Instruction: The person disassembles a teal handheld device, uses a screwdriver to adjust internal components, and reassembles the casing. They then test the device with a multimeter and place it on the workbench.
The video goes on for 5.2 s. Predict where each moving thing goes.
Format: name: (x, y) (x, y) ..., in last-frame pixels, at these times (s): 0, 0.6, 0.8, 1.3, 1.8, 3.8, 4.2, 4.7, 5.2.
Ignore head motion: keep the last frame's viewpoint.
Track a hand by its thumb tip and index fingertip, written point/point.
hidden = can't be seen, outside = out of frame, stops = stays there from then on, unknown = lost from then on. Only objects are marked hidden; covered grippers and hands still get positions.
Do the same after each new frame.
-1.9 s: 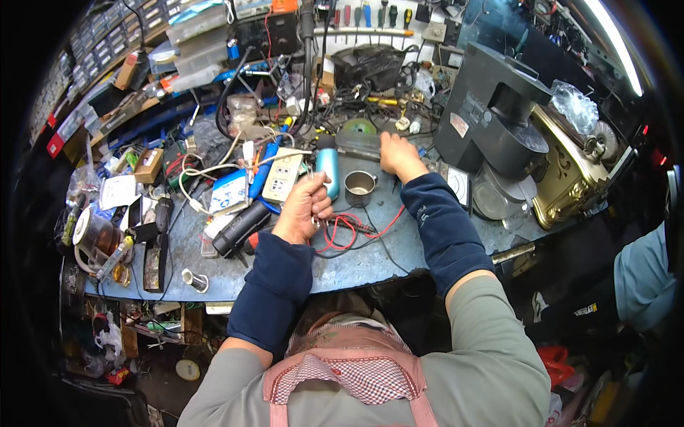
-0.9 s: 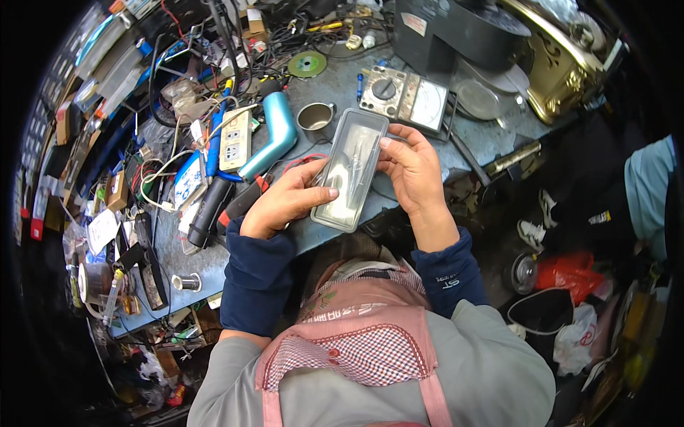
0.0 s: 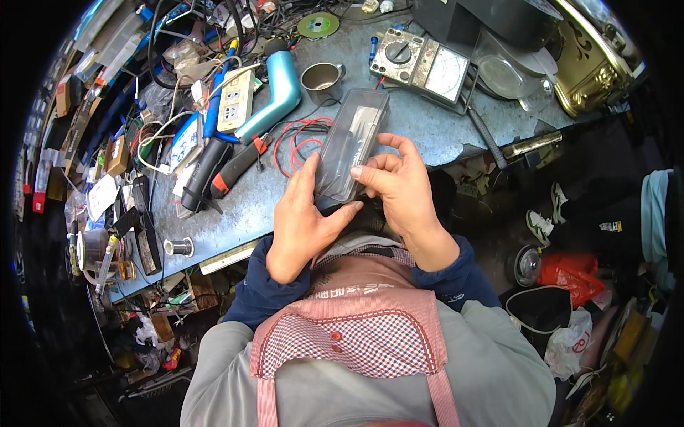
clear plastic case: (352, 147) (342, 139) (334, 137) (329, 141) (316, 142) (321, 161) (269, 84) (356, 30) (356, 30)
small blue screwdriver: (373, 50) (373, 50) (373, 50) (378, 38) (385, 22) hidden hidden hidden hidden
metal tweezers and small wrench: hidden hidden (267, 171) (272, 171) (260, 166) (266, 191) (218, 167) (204, 140) (193, 115)
red multimeter test lead: (299, 144) (299, 144) (299, 144) (299, 144) (299, 144) (299, 144) (307, 153) (329, 124) (305, 116)
left hand: (346, 204)/(315, 153) (334, 187)/(310, 145) (288, 151)/(293, 140) (279, 150)/(281, 145) (271, 145)/(275, 146) (296, 200)/(283, 170) (223, 105)/(248, 114) (321, 57)/(308, 40) (222, 84)/(222, 74)
right hand: (354, 172)/(375, 141) (341, 178)/(355, 136) (345, 175)/(345, 145) (372, 54)/(373, 52) (386, 40)/(370, 22) (358, 151)/(364, 110) (380, 130)/(378, 124) (377, 126)/(375, 124) (386, 113)/(385, 109)

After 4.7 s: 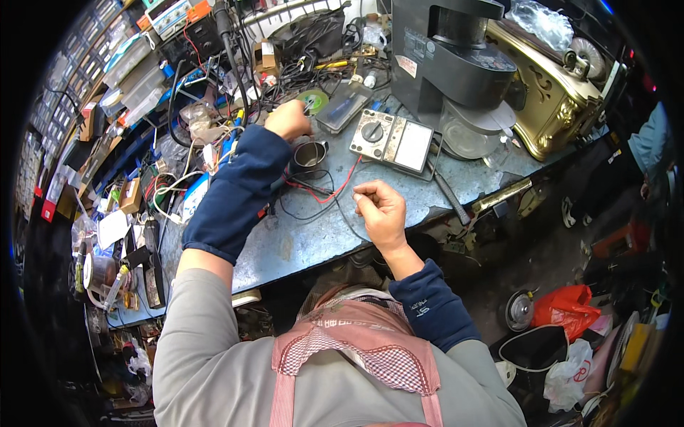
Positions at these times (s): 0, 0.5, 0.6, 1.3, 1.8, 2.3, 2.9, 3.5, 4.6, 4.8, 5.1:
black toolbox: hidden hidden hidden hidden (406, 269) (429, 302) (322, 248) (357, 217) (347, 217) stops
metal tweezers and small wrench: (214, 201) (205, 178) (204, 173) (306, 302) (309, 276) (356, 298) (242, 253) hidden hidden hidden (238, 182)
red multimeter test lead: (318, 192) (296, 187) (287, 203) stops
yellow-handled wrench: hidden hidden hidden hidden hidden hidden hidden (337, 238) (290, 201) (247, 157) (235, 157)
left hand: (312, 132)/(301, 115) (229, 154)/(229, 144) (217, 174)/(223, 168) (312, 286)/(316, 308) (324, 284)/(328, 280) (355, 314)/(367, 281) (256, 243)/(258, 232) (292, 257)/(312, 242) (287, 218)/(289, 208) (276, 181)/(271, 172) (263, 175)/(269, 165)
right hand: (355, 196)/(353, 194) (362, 184)/(361, 181) (368, 202)/(369, 199) (390, 242)/(401, 227) (411, 262)/(417, 247) (478, 319)/(469, 289) (368, 291)/(388, 220) (398, 219)/(399, 200) (347, 241)/(346, 222) (335, 252)/(339, 234) (330, 254)/(326, 233)

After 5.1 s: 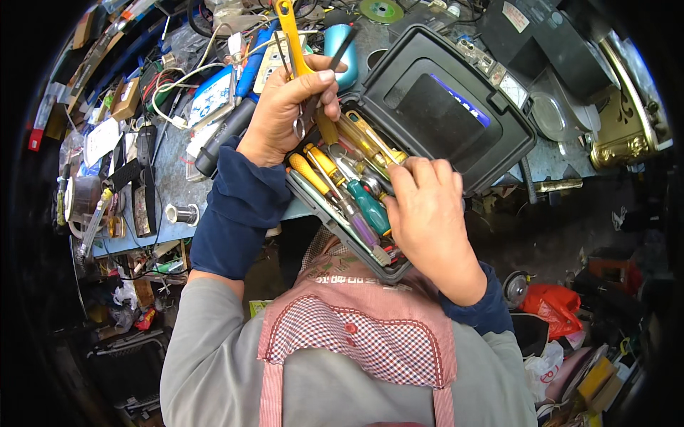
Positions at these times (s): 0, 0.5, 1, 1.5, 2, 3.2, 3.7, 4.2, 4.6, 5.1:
yellow-handled wrench: (292, 41) (369, 91) (407, 167) (375, 84) (387, 128) (325, 41) (305, 33) (343, 55) (356, 79) (295, 23)
red-handled screwdriver: hidden hidden hidden (418, 195) (415, 151) (325, 70) (311, 65) (344, 94) (354, 119) (303, 60)
small wooden-handled brush: hidden hidden hidden hidden hidden (359, 88) (339, 79) (373, 112) (380, 134) (338, 60)
metal socket driver: hidden hidden (388, 177) (392, 119) (376, 150) (311, 74) (289, 83) (318, 111) (331, 139) (286, 69)
thin yellow-green screwdriver: hidden hidden hidden hidden hidden (386, 170) (386, 169) (403, 141) (397, 156) (359, 86)
left hand: (332, 72)/(338, 62) (369, 151)/(366, 129) (365, 169)/(379, 154) (373, 130)/(366, 117) (364, 157)/(383, 134) (362, 109)/(358, 88) (353, 106)/(345, 86) (365, 131)/(360, 108) (368, 144)/(367, 120) (344, 92)/(337, 67)
right hand: (393, 194)/(396, 168) (396, 195)/(396, 182) (408, 188)/(407, 168) (422, 206)/(431, 195) (410, 160)/(417, 151) (429, 197)/(429, 195) (420, 201)/(425, 199) (425, 171)/(431, 169) (410, 173)/(410, 170) (434, 160)/(422, 147)

